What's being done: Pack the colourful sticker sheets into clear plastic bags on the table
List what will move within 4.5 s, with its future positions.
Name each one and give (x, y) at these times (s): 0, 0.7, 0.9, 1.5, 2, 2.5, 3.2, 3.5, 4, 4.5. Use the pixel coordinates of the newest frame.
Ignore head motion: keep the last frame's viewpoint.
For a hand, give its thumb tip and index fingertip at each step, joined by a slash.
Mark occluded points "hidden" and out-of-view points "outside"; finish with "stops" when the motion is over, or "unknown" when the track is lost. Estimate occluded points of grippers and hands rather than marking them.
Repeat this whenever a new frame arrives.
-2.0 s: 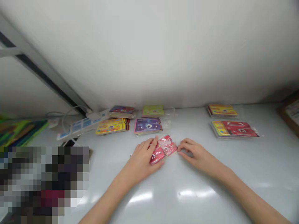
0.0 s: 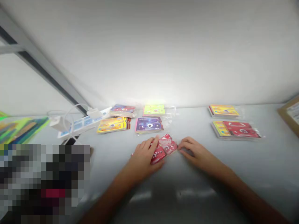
right hand: (182, 151)/(178, 152) (183, 150)/(177, 150) (183, 150)/(177, 150) (187, 151)/(178, 150) (191, 142)/(185, 143) (187, 145)/(180, 145) (183, 149)/(176, 149) stops

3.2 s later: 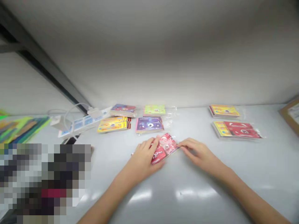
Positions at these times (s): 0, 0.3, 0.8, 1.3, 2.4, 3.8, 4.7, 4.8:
clear plastic bag filled with sticker sheets: (157, 153) (157, 153) (157, 153) (157, 153) (150, 156) (156, 164) (159, 158) (158, 159)
red sticker sheet: (169, 144) (169, 144) (169, 144) (169, 144) (169, 144) (177, 153) (184, 146) (180, 149)
left hand: (164, 162)/(161, 139) (164, 162)/(161, 139) (164, 162)/(161, 138) (164, 162)/(161, 139) (158, 147)/(152, 135) (168, 159)/(160, 138) (167, 172)/(167, 138) (167, 171)/(169, 138)
right hand: (183, 149)/(176, 149) (182, 150)/(175, 149) (183, 151)/(175, 148) (183, 151)/(175, 148) (181, 151)/(175, 141) (178, 149)/(174, 150) (189, 137)/(185, 143) (185, 140)/(180, 146)

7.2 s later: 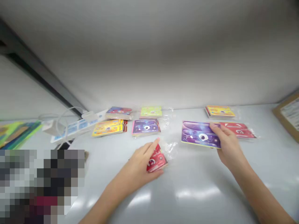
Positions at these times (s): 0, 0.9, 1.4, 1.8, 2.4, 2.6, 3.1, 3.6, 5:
clear plastic bag filled with sticker sheets: (155, 160) (158, 165) (158, 169) (158, 168) (159, 165) stops
red sticker sheet: (156, 160) (159, 165) (156, 173) hidden hidden hidden hidden hidden hidden
purple sticker sheet: (202, 135) (189, 151) (177, 163) (172, 162) (169, 160) (165, 162) (162, 163) stops
left hand: (160, 171)/(160, 140) (165, 182)/(167, 145) (166, 184)/(170, 148) (166, 182)/(169, 148) (165, 179)/(168, 147) (164, 178)/(168, 147) (165, 179)/(168, 148) (166, 179)/(168, 149) (164, 176)/(166, 145)
right hand: (210, 125)/(206, 126) (191, 136)/(190, 143) (178, 149)/(173, 157) (182, 144)/(177, 145) (182, 144)/(177, 147) (180, 149)/(174, 149) (186, 141)/(182, 136) (184, 144)/(178, 136) (177, 149)/(174, 150)

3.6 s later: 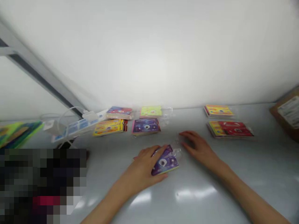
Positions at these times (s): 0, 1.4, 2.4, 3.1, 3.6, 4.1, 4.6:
clear plastic bag filled with sticker sheets: (158, 163) (159, 161) (163, 157) (164, 160) (159, 156) (156, 161) (151, 152)
purple sticker sheet: (162, 162) (162, 160) (164, 157) (167, 160) (162, 156) (160, 162) (152, 152)
left hand: (165, 177)/(168, 147) (164, 174)/(166, 144) (164, 169)/(167, 142) (167, 174)/(180, 151) (166, 176)/(167, 140) (172, 180)/(174, 144) (154, 168)/(149, 139)
right hand: (183, 143)/(178, 135) (176, 147)/(173, 149) (178, 147)/(165, 145) (168, 154)/(164, 136) (174, 149)/(159, 141) (169, 160)/(156, 143) (176, 134)/(160, 139)

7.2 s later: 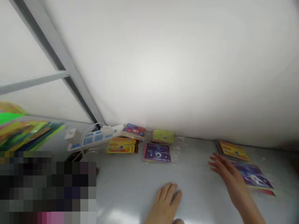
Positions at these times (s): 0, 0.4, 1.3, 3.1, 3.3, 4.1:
empty clear plastic bag: (179, 139) (178, 141) (161, 196) (156, 190) stops
left hand: outside/(182, 194) (177, 207)/(180, 194) (172, 199)/(177, 182) (164, 134)/(161, 131) (162, 132)/(160, 129) (161, 127)/(158, 124)
right hand: (218, 162)/(216, 155) (180, 143)/(179, 143) (188, 197)/(181, 192) (172, 131)/(169, 133) (173, 127)/(169, 129) (176, 128)/(173, 131)

